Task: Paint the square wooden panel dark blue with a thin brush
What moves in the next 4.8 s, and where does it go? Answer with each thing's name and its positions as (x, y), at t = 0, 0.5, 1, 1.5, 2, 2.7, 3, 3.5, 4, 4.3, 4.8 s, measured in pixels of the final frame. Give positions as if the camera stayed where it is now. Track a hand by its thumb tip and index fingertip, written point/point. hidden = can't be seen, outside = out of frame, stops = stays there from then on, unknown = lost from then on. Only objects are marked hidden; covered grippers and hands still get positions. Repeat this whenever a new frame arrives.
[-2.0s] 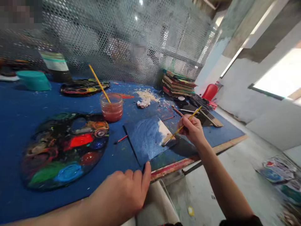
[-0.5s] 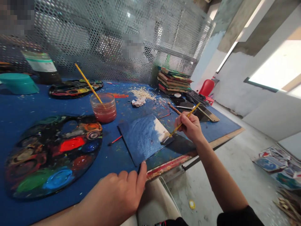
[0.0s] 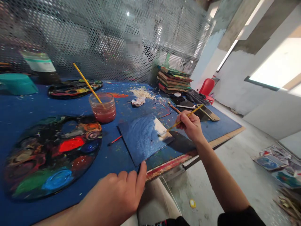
thin yellow paintbrush: (182, 121) (199, 101) (114, 72) (124, 76) (106, 113) (93, 121) (95, 123) (101, 121) (99, 122) (98, 124) (97, 125)
left hand: (133, 183)/(145, 166) (135, 183)/(145, 167) (142, 185)/(144, 168) (143, 186)/(147, 170) (143, 186)/(146, 169) (141, 188)/(146, 170) stops
right hand: (181, 113)/(179, 122) (199, 94)/(193, 103) (102, 67)/(111, 76) (124, 57)/(128, 72) (89, 106)/(105, 118) (72, 120)/(87, 130) (73, 122)/(87, 132) (81, 124)/(91, 134) (80, 122)/(96, 136) (75, 127)/(88, 139) (76, 129)/(89, 142)

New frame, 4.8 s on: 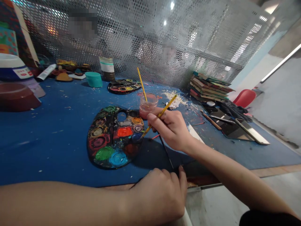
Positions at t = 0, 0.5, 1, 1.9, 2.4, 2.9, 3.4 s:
thin yellow paintbrush: (158, 117) (158, 116) (160, 115) (204, 102) (233, 132) (241, 133) (237, 132)
left hand: (176, 186)/(182, 170) (176, 187)/(181, 170) (175, 186)/(182, 170) (175, 185)/(182, 170) (169, 184)/(178, 169) unknown
right hand: (147, 117)/(148, 130) (148, 115)/(147, 126) (150, 114)/(149, 126) (196, 98)/(186, 106) (223, 121)/(222, 137) (223, 125)/(232, 141) (220, 124)/(232, 140)

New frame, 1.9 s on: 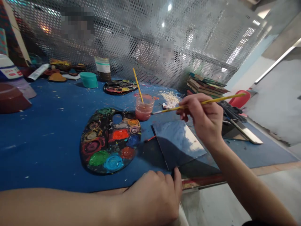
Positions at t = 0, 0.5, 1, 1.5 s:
thin yellow paintbrush: (198, 104) (227, 133) (235, 134) (231, 133)
left hand: (171, 188)/(177, 172) (165, 186)/(174, 171) unknown
right hand: (190, 101)/(180, 108) (217, 122)/(216, 138) (217, 126)/(226, 142) (215, 125)/(226, 141)

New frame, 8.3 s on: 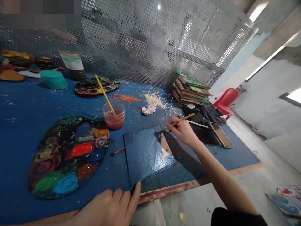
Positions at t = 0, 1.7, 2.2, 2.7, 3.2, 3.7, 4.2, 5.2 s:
thin yellow paintbrush: (177, 122) (187, 151) (193, 143) (180, 143) (182, 141) (183, 135) (187, 170) (213, 160)
right hand: (166, 128)/(170, 134) (171, 153)/(177, 162) (178, 146)/(182, 155) (166, 145)/(172, 151) (166, 151)/(171, 155) (168, 145)/(172, 148) (162, 171)/(168, 180) (188, 158)/(191, 167)

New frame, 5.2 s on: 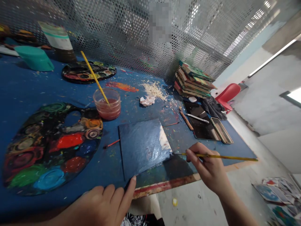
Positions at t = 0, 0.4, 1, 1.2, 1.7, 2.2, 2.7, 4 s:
thin yellow paintbrush: (214, 156) (204, 141) (181, 127) (190, 141) (178, 132) (186, 135) (191, 139) (191, 178)
right hand: (187, 153)/(189, 162) (183, 139)/(185, 146) (166, 129)/(168, 134) (170, 145)/(175, 151) (162, 132)/(165, 137) (168, 143)/(172, 147) (171, 146)/(175, 152) (163, 171)/(165, 180)

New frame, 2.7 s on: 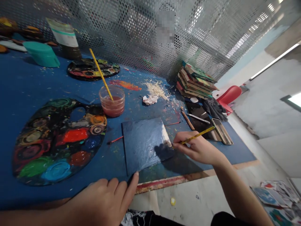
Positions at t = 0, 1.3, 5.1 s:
thin yellow paintbrush: (193, 137) (193, 174) (189, 124)
right hand: (173, 144)/(177, 149) (165, 167)/(167, 176) (170, 122)/(175, 134)

